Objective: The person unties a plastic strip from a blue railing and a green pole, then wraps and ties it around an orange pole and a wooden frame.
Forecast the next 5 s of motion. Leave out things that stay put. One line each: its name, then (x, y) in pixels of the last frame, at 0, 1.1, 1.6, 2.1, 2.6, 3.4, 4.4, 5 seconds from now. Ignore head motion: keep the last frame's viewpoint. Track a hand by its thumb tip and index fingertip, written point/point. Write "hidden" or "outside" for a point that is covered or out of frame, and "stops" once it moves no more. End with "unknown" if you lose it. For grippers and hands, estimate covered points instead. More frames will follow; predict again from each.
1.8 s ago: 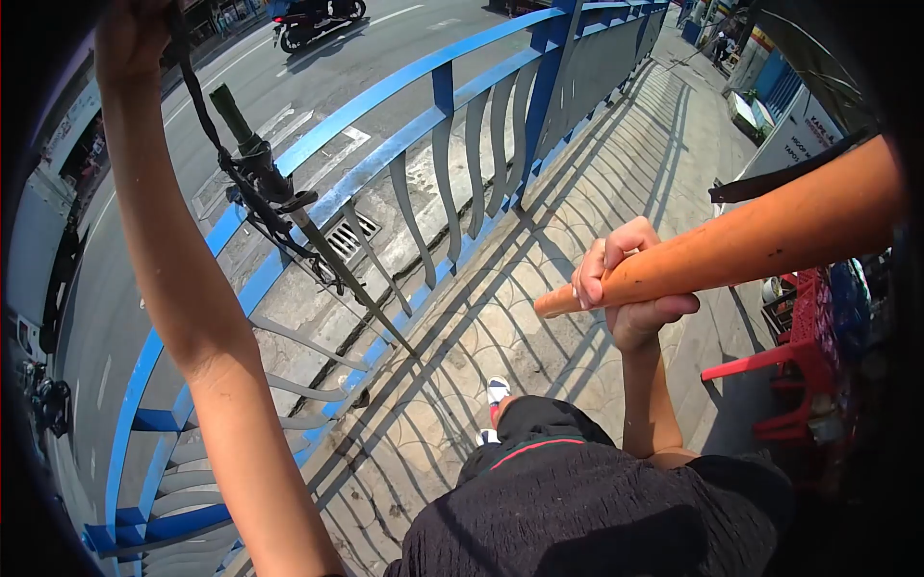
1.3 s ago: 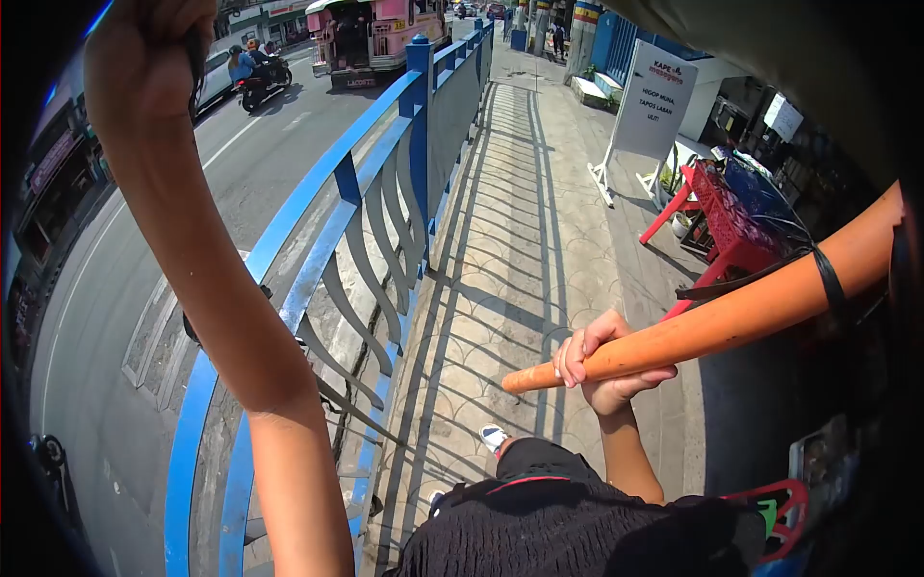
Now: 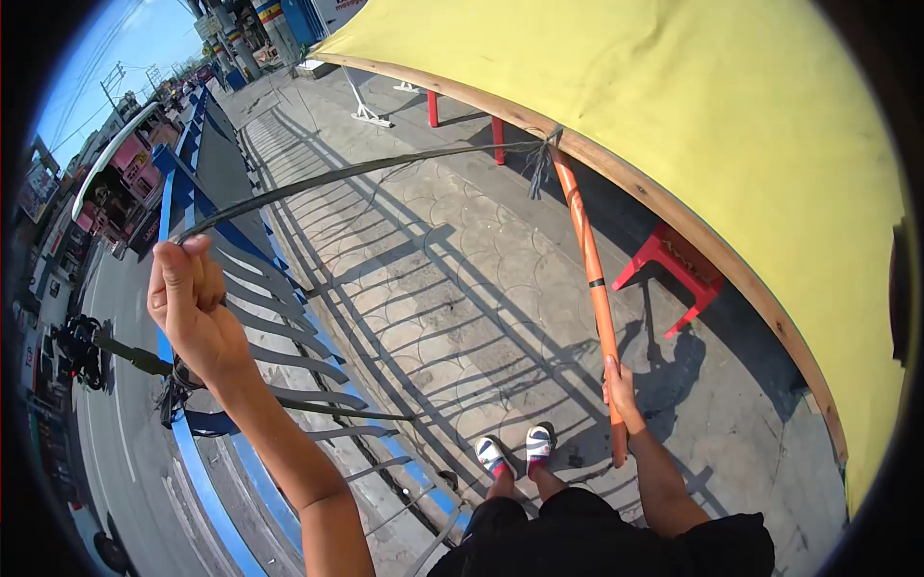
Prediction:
orange pole: (598, 288) (565, 271) (209, 336) (193, 349) (190, 344) (190, 326) (168, 320) (174, 316)
black plastic strip: (289, 189) (342, 261) (205, 370) (223, 379) (219, 387) (214, 379) (204, 372) (209, 383)
left hand: (167, 244)/(209, 237) (316, 287)/(313, 273) (192, 416)/(191, 411) (191, 387)/(187, 391) (201, 407)/(196, 402) (161, 367)/(154, 370) (147, 348)/(140, 353) (147, 352)/(143, 357)
right hand: (607, 361)/(605, 379) (537, 349)/(545, 349) (213, 369)/(210, 351) (204, 377)/(207, 370) (199, 376)/(200, 372) (196, 361)/(199, 358) (186, 352)/(184, 347) (184, 351)/(186, 347)

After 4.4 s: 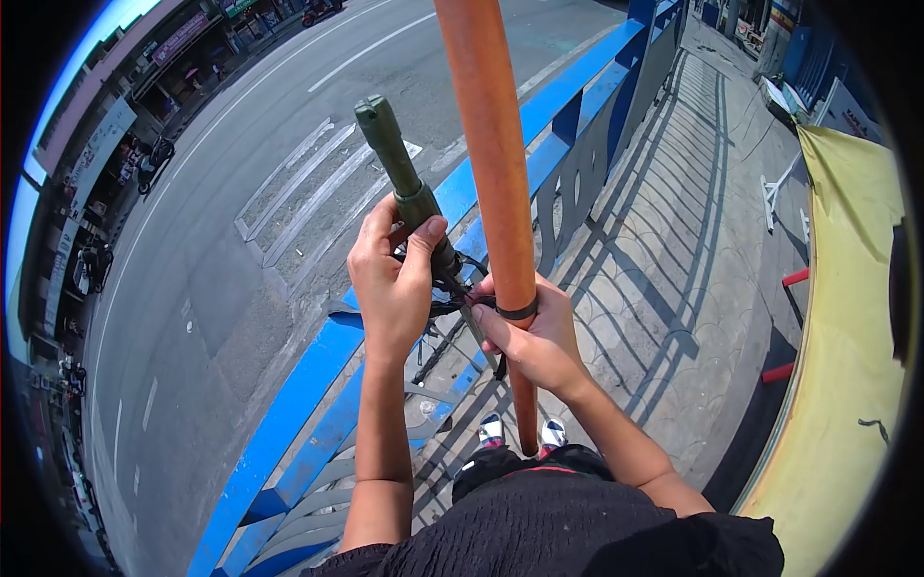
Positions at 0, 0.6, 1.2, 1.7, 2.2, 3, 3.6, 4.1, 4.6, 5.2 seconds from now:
orange pole: (507, 238) (522, 249) (571, 274) (523, 323) (479, 364) (463, 379) (462, 386) (492, 465) (490, 430) (490, 430)
black plastic strip: (462, 288) (452, 305) (471, 318) (464, 324) (464, 324) (464, 324) (464, 324) (464, 324) (464, 324) (452, 349)
left hand: (440, 221)/(422, 200) (432, 222)/(421, 208) (403, 296)/(388, 265) (502, 433)/(438, 330) (488, 392)/(480, 387) (460, 372)/(447, 367) (445, 362)/(437, 353) (475, 478)/(484, 464) (452, 417)/(469, 396) (435, 398)/(419, 387)
right hand: (477, 313)/(481, 294) (477, 309)/(484, 295) (515, 344)/(515, 285) (482, 419)/(489, 376) (474, 414)/(485, 411) (470, 420)/(468, 396) (475, 413)/(473, 405) (482, 420)/(482, 413) (468, 478)/(455, 460) (457, 353)/(428, 332)

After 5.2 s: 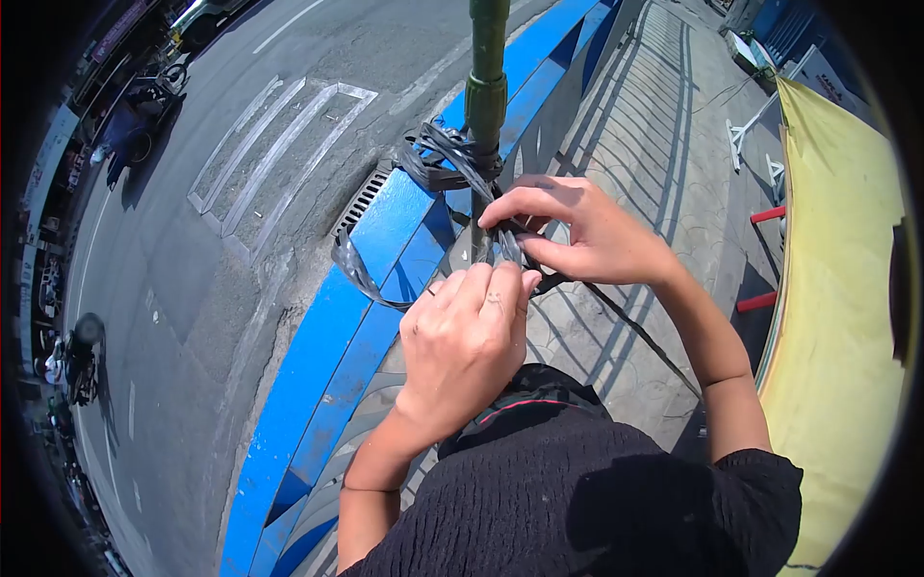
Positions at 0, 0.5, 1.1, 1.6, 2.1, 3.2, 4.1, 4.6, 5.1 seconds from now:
black plastic strip: (508, 242) (515, 210) (498, 203) (501, 201) (508, 194) (476, 189) (483, 187) (477, 188) (428, 201)
left hand: (526, 285)/(508, 273) (505, 296)/(512, 276) (436, 176)/(432, 127) (435, 120)/(444, 108) (416, 225)/(454, 178) (395, 166)/(396, 146) (392, 181)/(389, 172) (363, 177)/(358, 181) (372, 172)/(391, 154)
right hand: (535, 235)/(501, 213) (520, 203)/(512, 176) (501, 152)/(491, 124) (502, 141)/(480, 127) (515, 137)/(497, 127) (474, 117)/(465, 108) (499, 97)/(491, 93) (502, 118)/(493, 120) (436, 181)/(420, 151)

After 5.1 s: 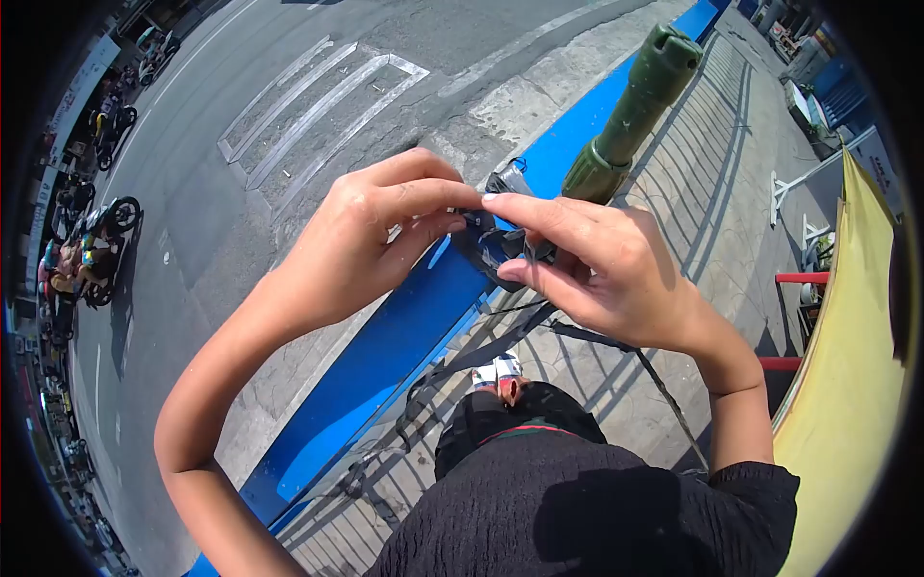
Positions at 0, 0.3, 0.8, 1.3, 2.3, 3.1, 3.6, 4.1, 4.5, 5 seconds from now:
black plastic strip: (498, 260) (506, 259) (579, 237) (612, 201) (583, 226) (624, 233) (591, 234) (620, 117) (606, 182) (503, 424)
left hand: (444, 222)/(473, 205) (445, 248)/(448, 237) (556, 193)/(566, 172) (608, 204)/(621, 173) (494, 168)/(538, 160) (623, 211)/(588, 186) (509, 212)/(501, 190) outside (485, 201)/(501, 154) (456, 343)/(422, 306)
right hand: (528, 265)/(518, 224) (559, 292)/(536, 272) (599, 224)/(584, 195) (602, 196)/(590, 180) (590, 234)/(576, 235) (633, 242)/(636, 216) (640, 335)/(660, 313) (657, 267)/(638, 216) (716, 262)/(677, 207) (611, 438)/(585, 418)

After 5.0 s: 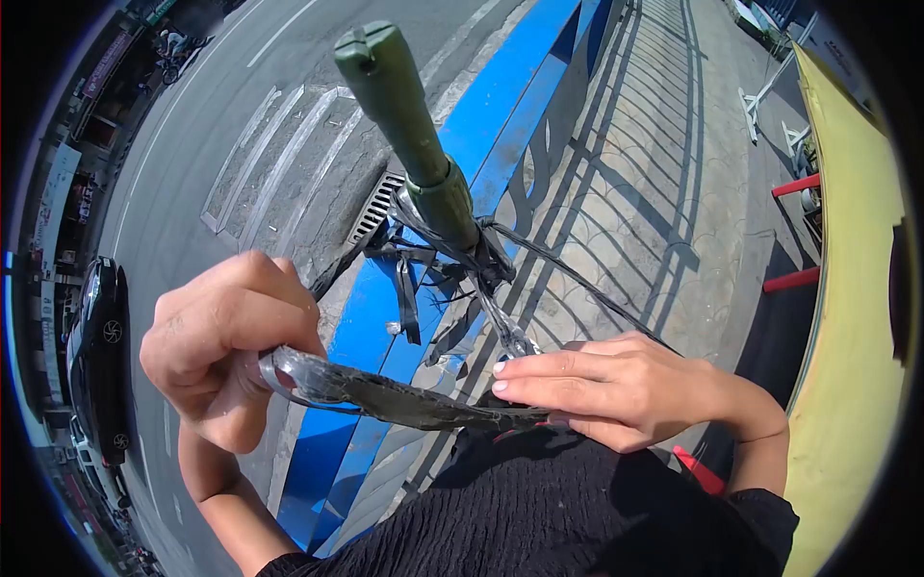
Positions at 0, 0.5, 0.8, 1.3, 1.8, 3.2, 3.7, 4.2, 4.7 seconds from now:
black plastic strip: (404, 404) (408, 402) (451, 338) (503, 238) (564, 287) (470, 240) (495, 229) (459, 206) (472, 210)
left hand: (297, 343)/(297, 324) (291, 348)/(297, 327) (280, 259)/(285, 261) (364, 224)/(371, 232) (514, 277)/(536, 255) (477, 281)/(499, 239) (485, 293)/(509, 251) (477, 271)/(493, 234) (416, 209)/(435, 147)
right hand: (564, 404)/(524, 389) (514, 232)/(495, 219) (531, 245)/(528, 241) (602, 277)/(604, 283) (609, 297)/(579, 284) (490, 202)/(477, 195) (510, 174)/(515, 184) (441, 157)/(440, 150) (447, 162)/(423, 158)

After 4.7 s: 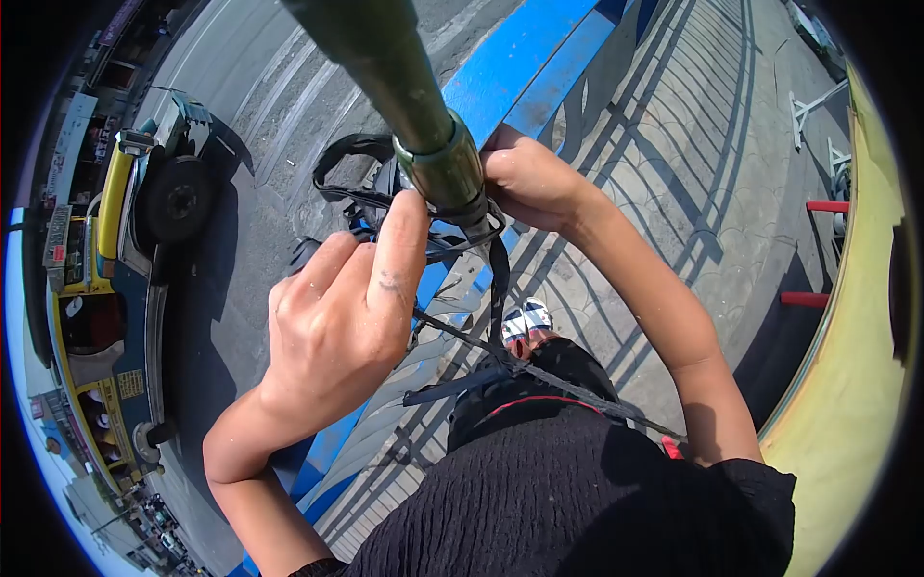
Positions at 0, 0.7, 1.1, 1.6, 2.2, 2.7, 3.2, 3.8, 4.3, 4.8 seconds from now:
black plastic strip: (469, 245) (461, 209) (482, 225) (485, 232) (484, 244) (473, 266) (464, 262) (442, 391) (412, 449) (459, 339)
left hand: (395, 251)/(417, 183) (440, 257)/(461, 248) (429, 277)/(470, 226) (466, 289)/(486, 264) (437, 289)/(445, 233) (424, 298)/(443, 267) (450, 325)/(471, 307) (396, 453)/(400, 444) (338, 466)/(352, 457) (359, 233)/(382, 214)
right hand: (449, 166)/(420, 156) (517, 149)/(485, 124) (518, 214)/(462, 191) (511, 187)/(492, 170) (480, 218)/(454, 219) (466, 232)/(437, 250) (514, 206)/(498, 209) (443, 361)/(464, 374) (432, 422)/(446, 427) (476, 373)/(489, 374)

